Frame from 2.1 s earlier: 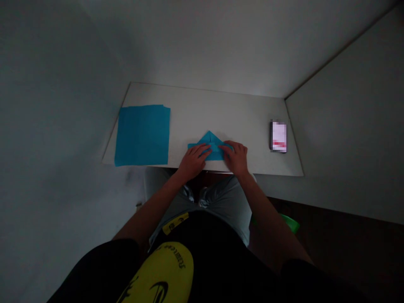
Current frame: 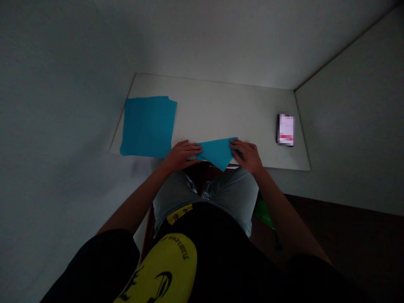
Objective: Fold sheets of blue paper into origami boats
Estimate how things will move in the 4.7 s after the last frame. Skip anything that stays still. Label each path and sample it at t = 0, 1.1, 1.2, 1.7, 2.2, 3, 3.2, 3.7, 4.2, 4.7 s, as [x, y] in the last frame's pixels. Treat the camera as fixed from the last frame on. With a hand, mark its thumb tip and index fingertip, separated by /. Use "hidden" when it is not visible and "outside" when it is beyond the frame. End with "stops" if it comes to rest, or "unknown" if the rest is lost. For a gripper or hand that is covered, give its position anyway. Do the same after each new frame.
blue folded paper boat: [217, 152] [214, 149] [214, 149] [215, 149] [217, 153] [215, 152] [218, 153] [219, 142] stops
left hand: [197, 160]/[202, 152] [197, 135]/[196, 131] [197, 136]/[196, 129] [197, 143]/[197, 139] [194, 149]/[203, 146] [201, 159]/[206, 147] [201, 162]/[206, 150] [200, 142]/[199, 140] [204, 148]/[203, 147] [215, 150]/[215, 141]
right hand: [232, 152]/[228, 147] [228, 159]/[226, 155] [228, 156]/[228, 154] [231, 147]/[234, 136] [238, 149]/[233, 147] [216, 162]/[221, 144] [223, 166]/[230, 147] [235, 151]/[234, 150] [231, 153]/[231, 146] [231, 154]/[230, 144]

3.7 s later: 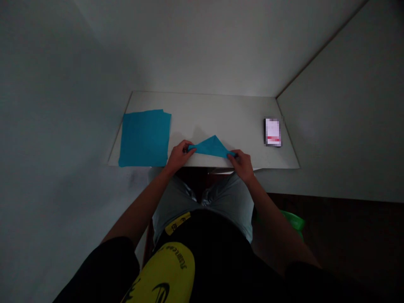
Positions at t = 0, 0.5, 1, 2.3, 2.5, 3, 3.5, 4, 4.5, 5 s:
left hand: [194, 149]/[193, 147] [198, 154]/[198, 153] [209, 155]/[208, 147] [208, 147]/[211, 143] [212, 152]/[209, 135] [210, 153]/[207, 130] [196, 140]/[199, 133] [199, 154]/[200, 152] [198, 150]/[203, 144] [211, 166]/[209, 145]
right hand: [227, 155]/[227, 154] [224, 157]/[224, 151] [224, 158]/[223, 149] [214, 145]/[219, 137] [213, 143]/[214, 147] [210, 144]/[209, 141] [216, 144]/[213, 134] [216, 157]/[215, 154] [219, 147]/[219, 147] [211, 161]/[211, 146]

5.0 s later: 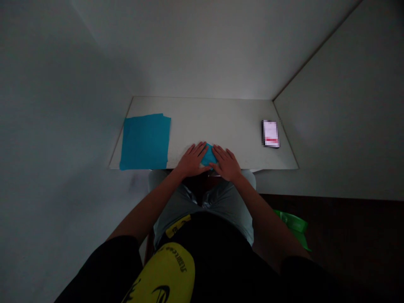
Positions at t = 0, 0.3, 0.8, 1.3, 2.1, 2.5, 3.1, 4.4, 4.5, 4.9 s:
blue folded paper boat: [209, 156] [208, 163] [205, 144] [208, 155] [209, 157] [203, 148] [204, 150] [206, 157] stops
left hand: [210, 168]/[208, 147] [201, 167]/[206, 155] [202, 145]/[199, 148] [200, 153]/[206, 150] [205, 169]/[207, 154] [201, 149]/[198, 152] [201, 148]/[198, 139] [203, 154]/[200, 155] stops
right hand: [210, 163]/[210, 148] [215, 172]/[213, 160] [214, 148]/[217, 143] [218, 151]/[213, 151] [219, 153]/[218, 143] [218, 148]/[216, 142] [212, 152]/[213, 147] [214, 150]/[215, 153] stops

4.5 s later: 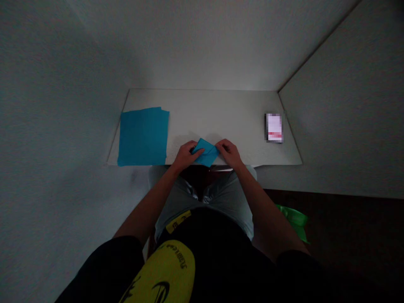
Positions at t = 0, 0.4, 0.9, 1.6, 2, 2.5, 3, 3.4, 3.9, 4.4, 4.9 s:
blue folded paper boat: [206, 152] [206, 152] [207, 152] [207, 146] [208, 145] [211, 144] [212, 144] [214, 148] [216, 147] [211, 144] [210, 148]
left hand: [203, 150]/[200, 151] [203, 149]/[199, 151] [202, 148]/[199, 151] [202, 147]/[200, 138] [204, 146]/[200, 136] [205, 142]/[203, 136] [206, 143]/[203, 138] [208, 147]/[206, 142] [213, 158]/[209, 139] [203, 144]/[205, 141] [207, 146]/[206, 140]
right hand: [215, 144]/[215, 148] [214, 145]/[215, 150] [216, 143]/[216, 148] [212, 148]/[215, 144] [212, 150]/[216, 138] [213, 150]/[215, 143] stops

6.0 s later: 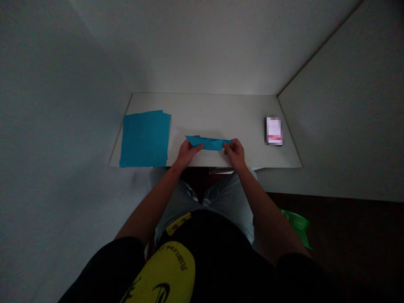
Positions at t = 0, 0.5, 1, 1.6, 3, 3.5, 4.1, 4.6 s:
blue folded paper boat: [211, 143] [211, 147] [210, 147] [211, 146] [251, 102] stops
blue paper sheet: [145, 139] [145, 139] [145, 139] [145, 139] [145, 139] [145, 139] [147, 140] [152, 125]
left hand: [203, 145]/[198, 140] [201, 142]/[197, 149] [191, 136]/[198, 143] [191, 136]/[199, 142] [192, 145]/[191, 139] [170, 162]/[160, 148] [162, 169]/[164, 158] [145, 131]/[147, 131]
right hand: [223, 143]/[228, 146] [213, 150]/[215, 155] [227, 140]/[219, 153] [229, 141]/[224, 140] [241, 128]/[237, 116] [233, 139]/[230, 134] stops

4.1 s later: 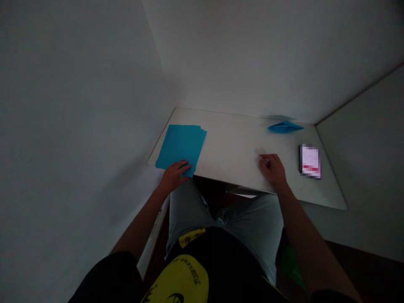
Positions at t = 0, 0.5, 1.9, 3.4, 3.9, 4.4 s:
blue paper sheet: [181, 148] [191, 137] [235, 159] [238, 163] stops
left hand: [188, 177]/[191, 167] [187, 141]/[186, 142] [234, 123]/[231, 139] [231, 175]/[233, 158] [228, 161]/[219, 144] [231, 176]/[233, 160]
right hand: [260, 161]/[259, 156] [261, 161]/[258, 156] [248, 167]/[247, 159] [249, 162]/[253, 152] [245, 166]/[257, 150] [241, 170]/[240, 160]

